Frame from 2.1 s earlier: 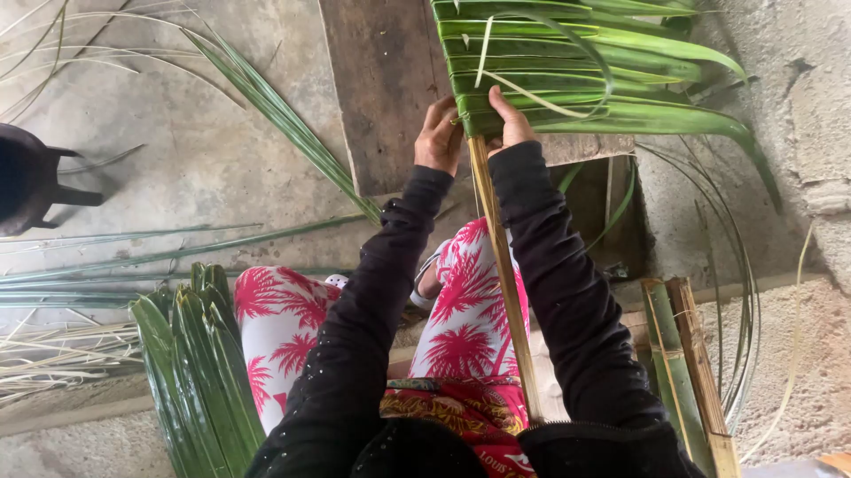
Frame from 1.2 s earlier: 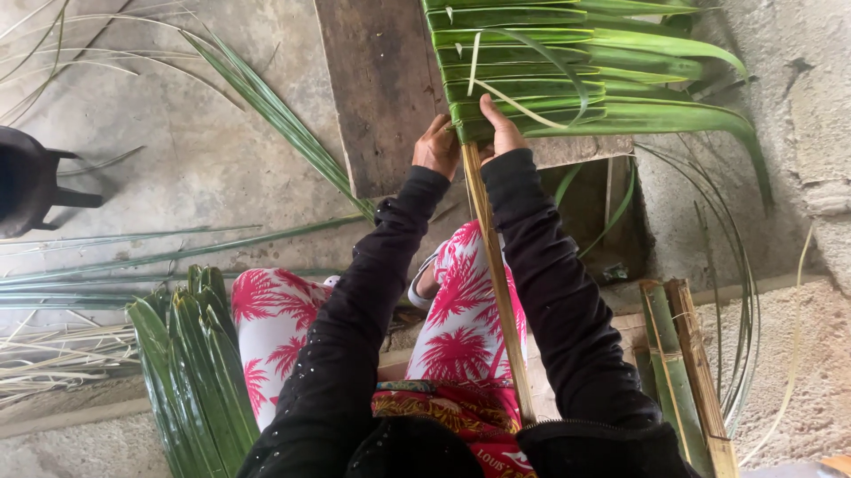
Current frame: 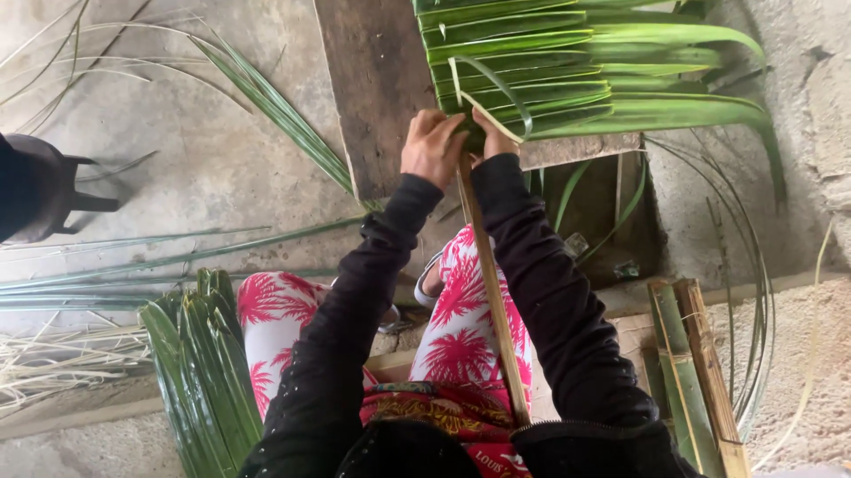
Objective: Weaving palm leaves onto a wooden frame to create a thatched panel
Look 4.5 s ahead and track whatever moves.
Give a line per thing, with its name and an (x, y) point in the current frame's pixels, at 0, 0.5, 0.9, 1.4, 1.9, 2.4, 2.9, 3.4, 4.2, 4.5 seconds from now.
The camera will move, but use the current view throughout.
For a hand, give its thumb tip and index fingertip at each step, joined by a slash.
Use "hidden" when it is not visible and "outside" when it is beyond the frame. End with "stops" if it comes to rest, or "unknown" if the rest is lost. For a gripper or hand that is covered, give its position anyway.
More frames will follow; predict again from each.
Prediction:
palm thatch panel on a bamboo stick: (543, 77) (530, 72) (521, 57) (509, 54) (520, 70) (518, 75) (516, 72) (512, 72) (512, 66) (523, 68)
thin binding strip: (505, 88) (486, 89) (480, 166) (460, 109) (502, 56) (491, 65) (490, 67) (480, 109) (540, 98) (552, 103)
left hand: (469, 131)/(463, 117) (445, 136)/(449, 135) (539, 268)/(540, 263) (584, 153)/(624, 124) (462, 72)/(461, 57) (458, 88)/(454, 80) (436, 146)/(444, 133) (477, 189)/(470, 195) (491, 202)/(500, 211) (500, 211)/(507, 219)
right hand: (466, 102)/(495, 124) (467, 111)/(483, 133) (456, 101)/(475, 128) (469, 119)/(464, 124) (474, 121)/(474, 137) (470, 125)/(469, 146) (464, 111)/(476, 136) (457, 108)/(470, 132) (450, 104)/(474, 131) (462, 109)/(485, 137)

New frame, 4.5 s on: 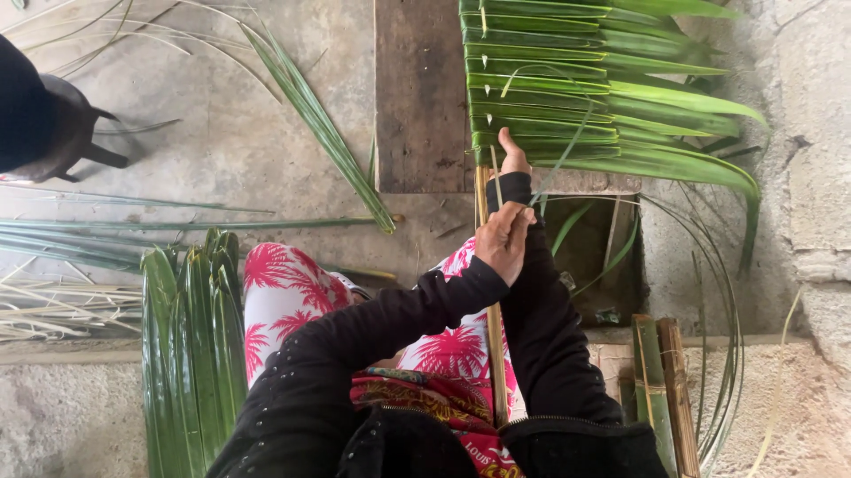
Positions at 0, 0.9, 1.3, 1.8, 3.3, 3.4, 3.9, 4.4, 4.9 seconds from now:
palm thatch panel on a bamboo stick: (560, 90) (575, 103) (572, 100) (505, 137) stops
thin binding strip: (581, 126) (544, 57) stops
long green palm leaf: hidden hidden hidden hidden (182, 337) (178, 335) (178, 339) (179, 359) (145, 381)
left hand: (530, 213)/(535, 221) (395, 290)/(396, 286) (399, 286)/(396, 283) (410, 272)/(408, 270) (190, 376)/(178, 383) (181, 378)/(174, 386) (210, 366)/(175, 378) (181, 379)/(174, 375) (127, 360)/(119, 364)
right hand: (497, 118)/(511, 150) (568, 133)/(569, 147) (571, 135)/(572, 148) (567, 187)/(549, 195) (551, 191)/(544, 191) (550, 191)/(543, 190) (543, 196)/(539, 195) (546, 194)/(540, 194) (536, 208)/(533, 198)

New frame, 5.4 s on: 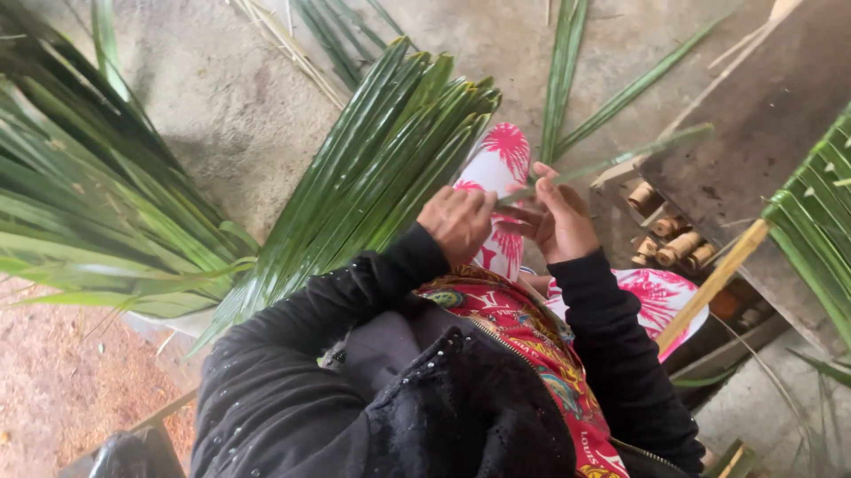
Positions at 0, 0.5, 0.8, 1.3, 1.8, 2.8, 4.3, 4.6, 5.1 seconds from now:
long green palm leaf: (532, 190) (552, 208) (541, 212) (558, 220) (542, 219) (544, 212) (709, 189) (659, 195) (681, 224)
long green palm leaf: hidden (315, 155) (315, 155) (315, 155) (323, 155) (559, 172) (788, 152) (706, 180) (734, 221)
left hand: (486, 215)/(495, 194) (383, 171)/(377, 168) (325, 172)/(322, 170) (401, 201)/(374, 193) (369, 193)/(341, 178) (545, 193)/(543, 153) (637, 231)/(682, 144) (664, 260)/(718, 223) (687, 255)/(740, 229)
right hand: (547, 183)/(540, 167) (571, 198)/(562, 164) (570, 198)/(561, 166) (580, 205)/(567, 181) (582, 201)/(565, 177) (545, 209)/(547, 189) outside (807, 314)/(786, 309) (754, 274)/(741, 290)

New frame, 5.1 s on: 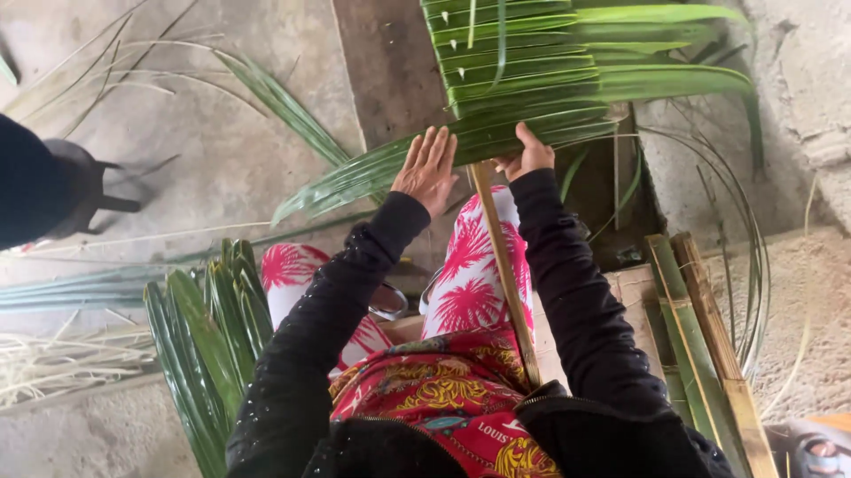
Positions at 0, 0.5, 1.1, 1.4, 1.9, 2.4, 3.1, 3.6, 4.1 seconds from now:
long green palm leaf: (445, 153) (450, 159) (440, 160) (456, 159) (437, 159) (477, 148) (521, 151) (530, 146) (532, 159)
long green palm leaf: (443, 138) (453, 142) (443, 143) (458, 142) (438, 141) (478, 130) (525, 131) (530, 125) (530, 139)
left hand: (457, 180)/(455, 135) (456, 178)/(467, 134) (476, 171)/(474, 133) (474, 168)/(474, 133) (446, 149)/(439, 148) (478, 137)/(447, 153) (468, 131)/(447, 135) (475, 135)/(454, 138) (474, 134)/(464, 137)
right hand: (523, 123)/(538, 133) (519, 125)/(522, 135) (504, 129)/(502, 144) (487, 122)/(500, 142) (487, 119)/(504, 137) (486, 124)/(500, 144) (500, 144)/(499, 180) (560, 99)/(549, 124) (555, 128)/(561, 151)

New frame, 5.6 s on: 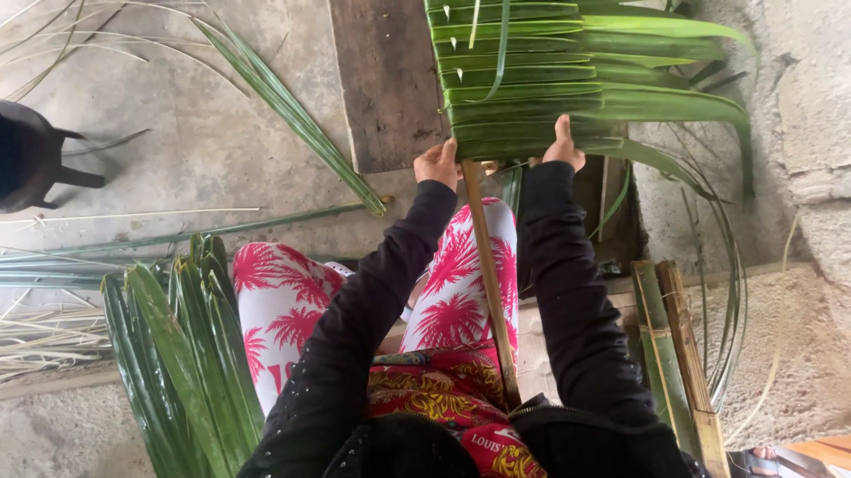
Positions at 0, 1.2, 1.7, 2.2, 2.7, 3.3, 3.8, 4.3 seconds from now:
thin binding strip: (505, 32) (505, 32) (505, 32) (505, 32) (505, 32) (505, 32) (505, 32) (491, 4)
left hand: (452, 140)/(453, 146) (452, 132)/(456, 138) (450, 136)/(453, 144) (451, 136)/(454, 144) (458, 113)/(450, 138) (457, 116)/(454, 129) (462, 113)/(450, 123) (458, 45)/(455, 53)
right hand: (565, 109)/(576, 145) (564, 98)/(578, 137) (554, 111)/(566, 144) (560, 107)/(570, 141) (559, 110)/(568, 145) (534, 110)/(523, 130) (485, 115)/(487, 128) (485, 131)/(472, 154)

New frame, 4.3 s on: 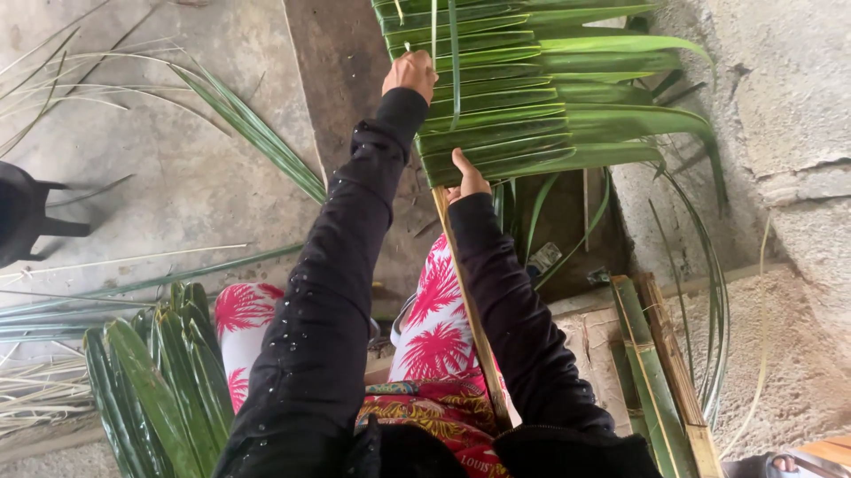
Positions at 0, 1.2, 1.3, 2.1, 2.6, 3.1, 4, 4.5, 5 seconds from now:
palm thatch panel on a bamboo stick: (495, 93) (498, 91) (499, 92) (513, 86) (516, 83) (500, 83) stops
thin binding strip: (453, 33) (451, 62) (451, 73) (469, 22) (480, 60) (455, 104) (461, 111) (459, 119) (450, 122)
long green palm leaf: (505, 165) (510, 161) (510, 161) (528, 159) (534, 159) (521, 157) stops
long green palm leaf: (503, 149) (507, 145) (507, 145) (525, 143) (531, 143) (517, 141) stops
left hand: (429, 69)/(427, 77) (437, 130)/(428, 130) (437, 133)/(429, 132) (446, 132)/(441, 129) (444, 164)/(446, 165) (382, 153)/(390, 140) (432, 170)/(433, 179) (433, 175)/(433, 173) (441, 161)/(435, 152)
right hand: (462, 150)/(451, 172) (457, 141)/(466, 161) (454, 142)/(462, 160) (462, 130)/(469, 142) (467, 126)/(490, 143) (455, 133)/(475, 144) (458, 137)/(466, 147) stops

